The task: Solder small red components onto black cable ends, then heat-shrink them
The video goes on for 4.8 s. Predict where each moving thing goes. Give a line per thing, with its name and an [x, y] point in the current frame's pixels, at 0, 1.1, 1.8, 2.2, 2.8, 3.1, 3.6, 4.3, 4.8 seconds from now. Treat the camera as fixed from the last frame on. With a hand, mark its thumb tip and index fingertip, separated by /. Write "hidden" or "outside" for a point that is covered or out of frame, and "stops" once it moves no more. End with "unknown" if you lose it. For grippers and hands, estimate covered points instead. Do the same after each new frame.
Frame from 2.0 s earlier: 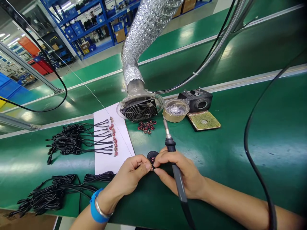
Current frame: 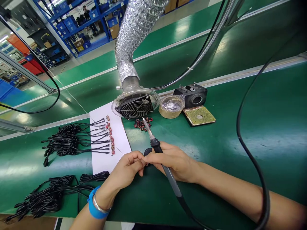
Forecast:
soldering iron: [164, 163] [203, 158] [205, 164] [212, 168] [184, 162] [158, 163] [161, 160] [163, 169] [222, 189]
small red component: [146, 162] [151, 158] [150, 157] [151, 157] [151, 156] [149, 156] [147, 157] [149, 156] [150, 156]
thin solder wire: [86, 113] [94, 117] [96, 118] [96, 118] [96, 118] [96, 117] [96, 120] stops
right hand: [154, 162]/[144, 161] [177, 154]/[173, 154] [176, 159]/[172, 157] [179, 161]/[175, 158] [166, 155]/[158, 149] [153, 157]/[145, 162] [153, 158]/[146, 154] [155, 162]/[143, 157] [188, 174]/[179, 160]

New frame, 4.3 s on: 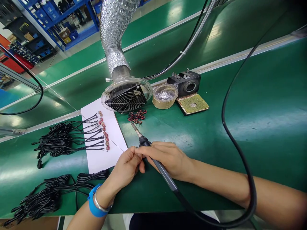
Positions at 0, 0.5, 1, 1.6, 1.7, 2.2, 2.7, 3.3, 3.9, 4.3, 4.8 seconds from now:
soldering iron: [156, 162] [214, 177] [212, 167] [209, 170] [209, 170] [215, 171] [191, 157] [157, 151] [159, 150] [157, 155] [161, 155]
thin solder wire: [84, 117] [85, 119] [89, 121] [90, 122] [90, 121] [90, 121] [89, 121] [89, 118] [89, 116] [88, 115] [89, 112]
left hand: [142, 151]/[142, 162] [141, 153]/[142, 158] [141, 152]/[142, 158] [141, 152]/[141, 160] [141, 152]/[141, 160] [141, 153]/[141, 160] [139, 148]/[140, 155] [138, 147]/[140, 156] [142, 151]/[142, 161] [141, 151]/[143, 161] [141, 150]/[141, 160]
right hand: [149, 155]/[137, 151] [181, 164]/[172, 151] [181, 160]/[173, 155] [179, 163]/[171, 157] [179, 164]/[171, 157] [183, 164]/[176, 157] [169, 149]/[161, 142] [149, 149]/[142, 147] [148, 148]/[143, 146] [148, 152]/[140, 152] [151, 150]/[145, 151]

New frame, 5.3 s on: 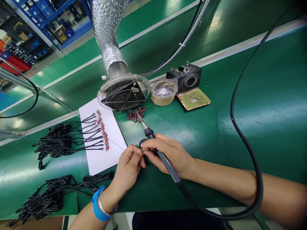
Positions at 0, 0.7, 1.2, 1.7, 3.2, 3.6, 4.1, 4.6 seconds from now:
soldering iron: [162, 155] [214, 157] [207, 148] [207, 151] [219, 126] [201, 137] [158, 150] [169, 142]
small red component: [142, 151] [145, 147] [145, 147] [146, 147] [145, 147] [143, 148] [144, 149] [153, 150]
thin solder wire: [84, 119] [84, 116] [86, 115] [87, 115] [84, 115] [83, 110] [82, 108] [85, 98]
left hand: [141, 148]/[141, 158] [144, 145]/[144, 153] [145, 145]/[145, 154] [146, 145]/[145, 154] [145, 146]/[144, 154] [147, 152]/[143, 158] [144, 155]/[141, 162] [143, 154]/[144, 155]
right hand: [150, 151]/[144, 151] [181, 149]/[171, 137] [180, 147]/[172, 143] [180, 150]/[172, 146] [192, 118]/[189, 107] [180, 129]/[175, 121] [151, 147]/[145, 145] [156, 154]/[154, 138]

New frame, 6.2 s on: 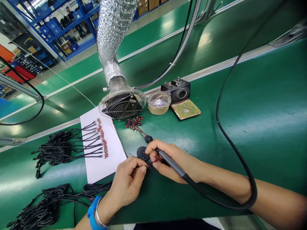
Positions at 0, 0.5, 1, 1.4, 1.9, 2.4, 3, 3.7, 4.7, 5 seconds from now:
soldering iron: [166, 157] [167, 156] [167, 158] [164, 155] [167, 160] [168, 157] [167, 159] [172, 161] [170, 158] [146, 167]
bundled black cable: [98, 188] [98, 188] [98, 188] [98, 187] [98, 186] [98, 187] [98, 187] [98, 187] [99, 195] [110, 185]
thin solder wire: [95, 105] [95, 107] [96, 105] [95, 106] [97, 98] [98, 97] [96, 104] [96, 104] [104, 116] [54, 129]
left hand: [144, 167]/[147, 170] [144, 167]/[147, 169] [147, 171]/[149, 172] [144, 168]/[146, 170] [145, 169]/[147, 166] [145, 168]/[149, 165] [145, 169]/[148, 166] [147, 169]/[151, 169] [139, 185]/[136, 179] [99, 202]/[98, 192]
right hand: [157, 165]/[149, 156] [156, 167]/[149, 156] [156, 168]/[147, 157] [151, 171]/[147, 155] [152, 166]/[149, 156] [153, 163]/[149, 154] [158, 171]/[148, 157] [157, 165]/[152, 162] [161, 167]/[156, 164] unknown

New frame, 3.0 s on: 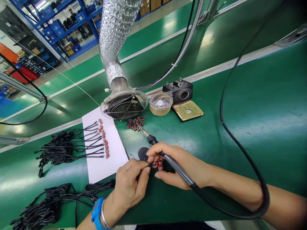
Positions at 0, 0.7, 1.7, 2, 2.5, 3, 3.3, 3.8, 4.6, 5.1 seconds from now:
soldering iron: [169, 160] [174, 162] [172, 160] [148, 168] [113, 179] [111, 165] [111, 167] [162, 138] [161, 157] [158, 159]
bundled black cable: [100, 187] [100, 187] [100, 194] [111, 185] [47, 181] [62, 171] [57, 173] [63, 167] stops
bundled black cable: hidden hidden hidden hidden hidden hidden hidden hidden [72, 203] [81, 196]
small red component: [160, 164] [160, 162] hidden hidden hidden hidden hidden [107, 158] stops
thin solder wire: [98, 104] [98, 104] [106, 116] [57, 129] [21, 140] [47, 125] [57, 125] [72, 107] [87, 107] [94, 106]
left hand: [146, 169]/[150, 167] [148, 170]/[153, 170] [141, 186]/[137, 180] [100, 202]/[99, 192] [37, 196]/[41, 188] [59, 176]/[59, 171] [64, 177]/[67, 177] [108, 163]/[109, 171] [131, 157]/[137, 158] [139, 164]/[145, 158]
right hand: [160, 172]/[150, 158] [158, 166]/[153, 163] [163, 168]/[158, 165] unknown

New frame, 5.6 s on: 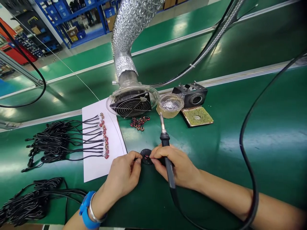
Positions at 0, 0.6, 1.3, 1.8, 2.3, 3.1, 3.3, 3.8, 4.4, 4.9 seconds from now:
soldering iron: [168, 161] [162, 164] [167, 159] [151, 167] [166, 156] [164, 157] [163, 157] [164, 157] [161, 155] [155, 153]
thin solder wire: [97, 98] [96, 100] [94, 103] [95, 102] [99, 102] [103, 97] [104, 95] [104, 97] [99, 103] [102, 101]
left hand: [139, 160]/[142, 161] [139, 159]/[140, 164] [143, 149]/[140, 159] [138, 161]/[141, 165] [145, 158]/[141, 165] [141, 161]/[143, 159] [137, 161]/[144, 160] [136, 159]/[139, 154] [141, 152]/[139, 158] [143, 156]/[142, 162]
right hand: [157, 158]/[155, 160] [158, 161]/[147, 159] [158, 158]/[149, 153] [148, 159]/[140, 160] [159, 157]/[151, 153] [156, 158]/[149, 150] [158, 158]/[149, 150] [157, 158]/[149, 151] [157, 158]/[147, 150] [152, 158]/[142, 148]

